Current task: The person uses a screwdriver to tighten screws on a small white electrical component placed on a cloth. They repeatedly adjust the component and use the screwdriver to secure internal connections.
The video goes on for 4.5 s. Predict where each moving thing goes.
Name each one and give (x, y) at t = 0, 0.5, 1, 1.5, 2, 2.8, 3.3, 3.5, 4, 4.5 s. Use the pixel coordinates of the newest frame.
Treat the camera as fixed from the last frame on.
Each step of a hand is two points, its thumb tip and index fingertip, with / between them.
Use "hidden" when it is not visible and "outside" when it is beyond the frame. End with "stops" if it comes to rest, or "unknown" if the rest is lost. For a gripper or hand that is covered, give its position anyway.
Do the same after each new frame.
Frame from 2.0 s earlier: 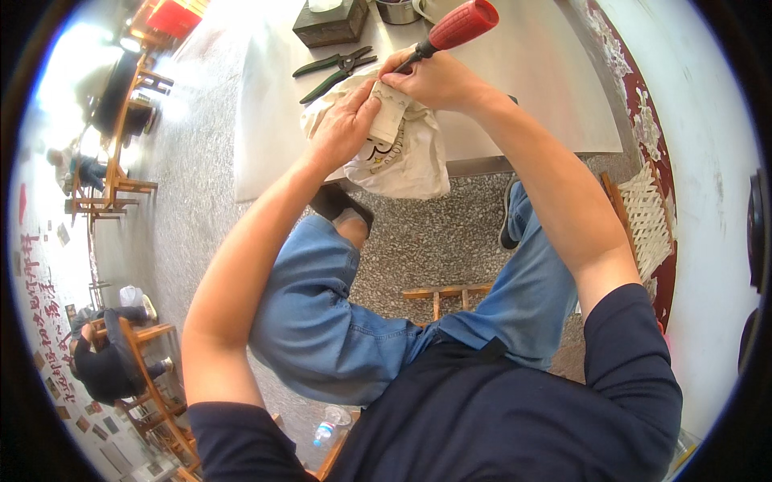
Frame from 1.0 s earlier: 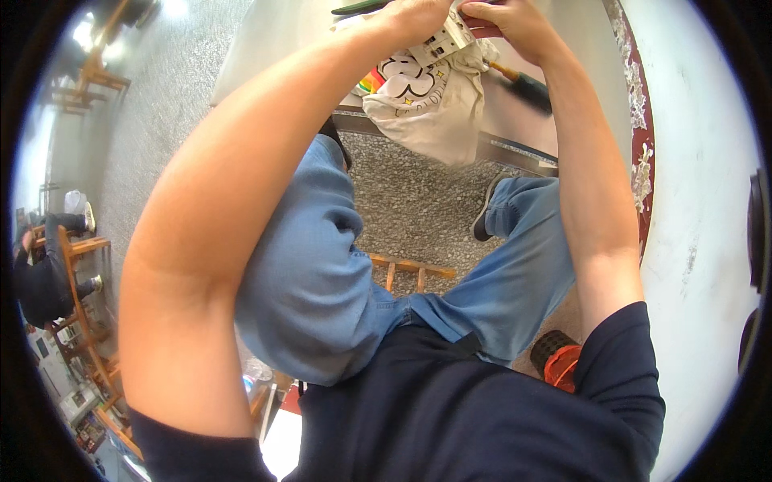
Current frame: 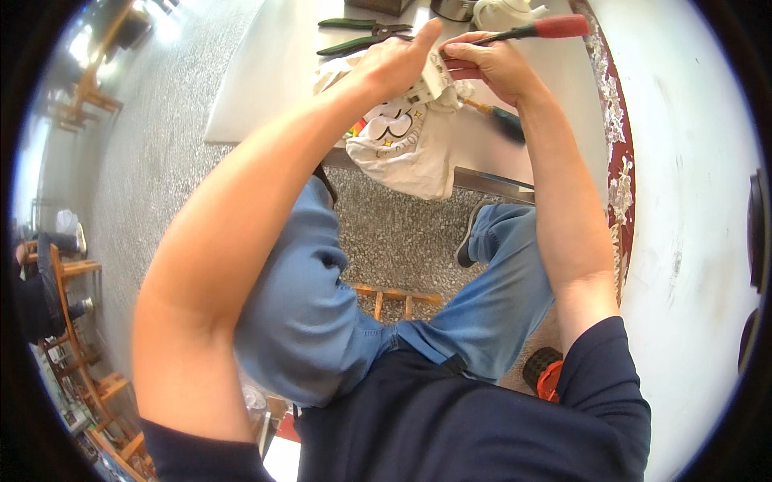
white circuit breaker: (434, 77) (406, 92) (408, 92) (407, 91) (407, 91) (393, 105) (384, 86) (378, 92) (391, 94) (395, 108)
red-handled screwdriver: (526, 31) (498, 42) (485, 48) (479, 48) (469, 50) (497, 63) (517, 103) (491, 149) (471, 154) (478, 171)
left hand: (428, 32)/(411, 58) (413, 120)/(411, 55) (409, 121)/(407, 57) (412, 119)/(413, 68) (405, 117)/(407, 68) (399, 106)/(386, 54) (378, 111)/(380, 55) (371, 121)/(368, 51) (386, 126)/(393, 59) (386, 134)/(396, 80)
right hand: (450, 44)/(442, 47) (426, 63)/(421, 61) (428, 62)/(422, 58) (425, 64)/(419, 60) (430, 67)/(422, 62) (434, 55)/(422, 54) (435, 71)/(427, 70) (430, 108)/(420, 98) (479, 98)/(446, 67) (443, 135)/(432, 143)

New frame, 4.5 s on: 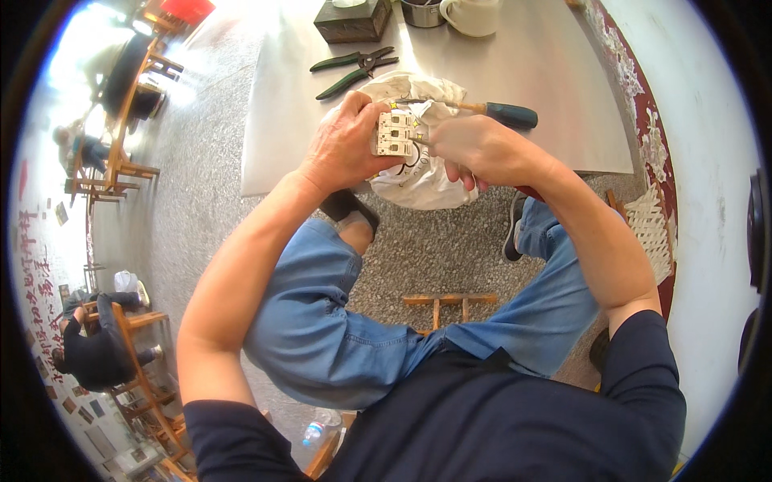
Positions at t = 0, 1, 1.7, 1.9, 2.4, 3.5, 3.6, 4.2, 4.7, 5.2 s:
red-handled screwdriver: (482, 172) (473, 179) (504, 166) (505, 165) (508, 161) hidden hidden (516, 162) (519, 160) hidden
left hand: (395, 158)/(388, 107) (394, 161)/(385, 118) (397, 155)/(377, 121) (399, 156)/(380, 118) stops
right hand: (439, 148)/(434, 157) (437, 164)/(439, 176) (404, 164)/(427, 158) (406, 163)/(427, 157) (407, 162)/(430, 156) (424, 155)/(431, 163) unknown

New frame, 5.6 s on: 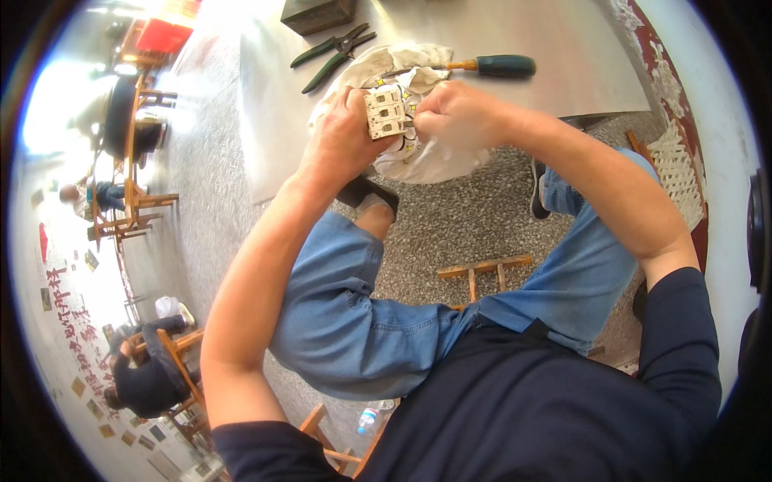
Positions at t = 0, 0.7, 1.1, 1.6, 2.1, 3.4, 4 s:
red-handled screwdriver: hidden hidden (414, 123) (409, 126) (411, 127) (479, 127) (480, 130)
left hand: (391, 133)/(370, 100) (392, 136)/(371, 102) (390, 141)/(369, 106) (389, 141)/(371, 105) (388, 141)/(373, 97) (358, 74)/(395, 74) (370, 90)/(383, 74)
right hand: (423, 126)/(430, 141) (433, 120)/(444, 136) (421, 124)/(432, 144) (417, 128)/(425, 142) (416, 127)/(426, 144) (404, 100)/(409, 100) (408, 111)/(417, 106)

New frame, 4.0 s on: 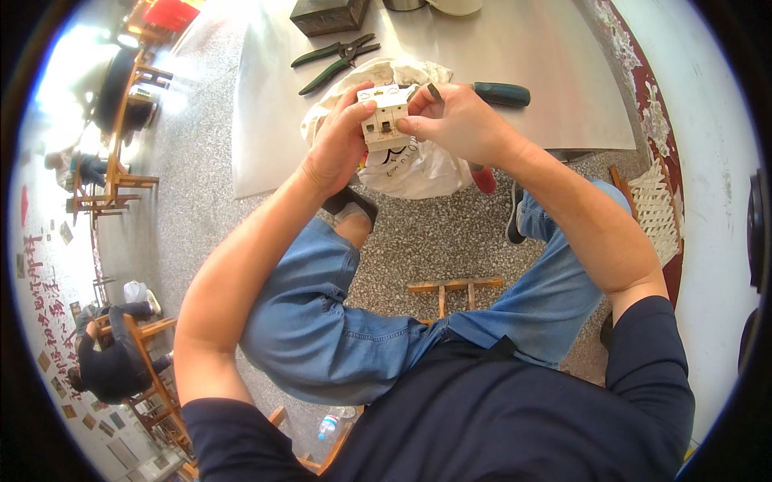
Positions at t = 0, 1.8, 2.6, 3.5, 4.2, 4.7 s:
white circuit breaker: (386, 118) (365, 106) (365, 105) (368, 94) (378, 101) (358, 102)
red-handled screwdriver: (468, 152) (446, 83) (462, 101) stops
left hand: (367, 100)/(381, 86) (360, 113)/(337, 83) (354, 106)/(334, 72) (370, 98)/(353, 73) (369, 97)/(350, 74) (346, 102)/(337, 75)
right hand: (401, 126)/(410, 121) (463, 102)/(447, 88) (487, 115)/(474, 92) (504, 122)/(482, 108) (496, 125)/(477, 102) (481, 126)/(479, 94)

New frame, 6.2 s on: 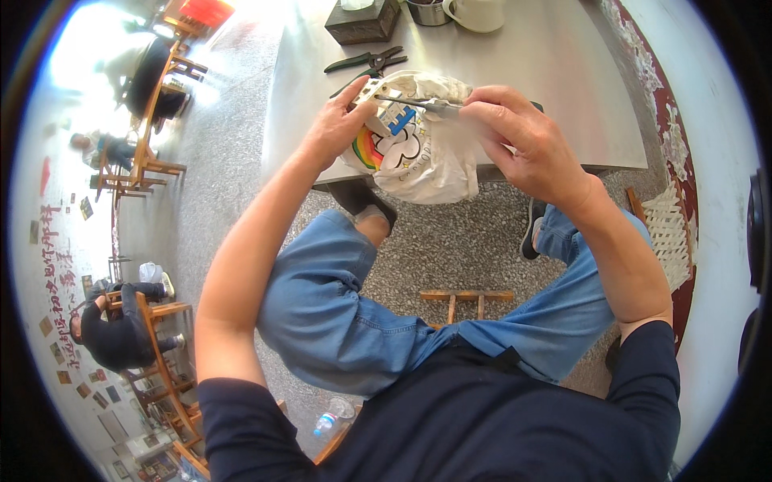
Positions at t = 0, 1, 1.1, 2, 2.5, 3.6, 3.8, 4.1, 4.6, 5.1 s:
red-handled screwdriver: (449, 108) (451, 104) (448, 104) (443, 103) (442, 109) (477, 129) (483, 135) (483, 137) (490, 134) (493, 121)
left hand: (375, 104)/(367, 80) (361, 98)/(364, 81) (359, 99)/(364, 81) (363, 101)/(366, 82) (369, 101)/(365, 79) (391, 117)/(367, 89) (394, 121)/(370, 90) (395, 122)/(370, 88) (401, 125)/(375, 91) (406, 129)/(374, 84)
right hand: (480, 137)/(469, 112) (479, 124)/(469, 108) (477, 123)/(467, 104) (475, 121)/(462, 100) (475, 139)/(462, 102) (502, 147)/(495, 136) (507, 137)/(497, 140) (504, 141)/(499, 136) (518, 121)/(508, 123) (526, 106)/(512, 111)

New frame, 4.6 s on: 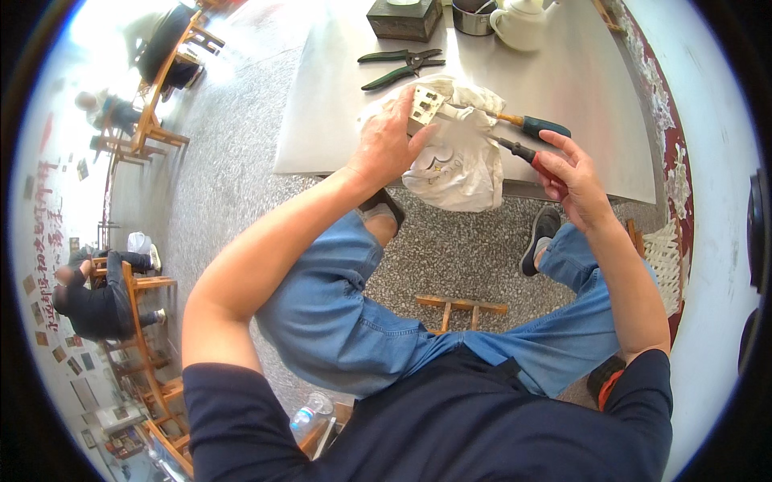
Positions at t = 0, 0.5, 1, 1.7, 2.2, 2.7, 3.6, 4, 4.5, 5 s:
white circuit breaker: (429, 108) (429, 113) (427, 117) (450, 116) (443, 118) (442, 114) (437, 114) (437, 105) (439, 101) (443, 103)
red-handled screwdriver: (519, 151) (522, 138) (524, 137) (530, 118) (529, 114) (531, 116) (527, 123) (533, 115) stops
left hand: (433, 128)/(410, 90) (437, 133)/(411, 83) (444, 140)/(411, 91) (444, 121)/(439, 117) (448, 107)/(426, 107) (449, 106)/(427, 106) (434, 140)/(422, 94) (440, 130)/(427, 81) (440, 123)/(425, 76) (438, 123)/(427, 73)
right hand: (548, 143)/(536, 143) (557, 130)/(541, 132) (562, 124)/(546, 128) (567, 104)/(554, 98) (565, 104)/(549, 100) (564, 110)/(549, 104) (559, 111)/(542, 115) (571, 106)/(553, 96) (574, 103)/(557, 90) (574, 105)/(559, 86)

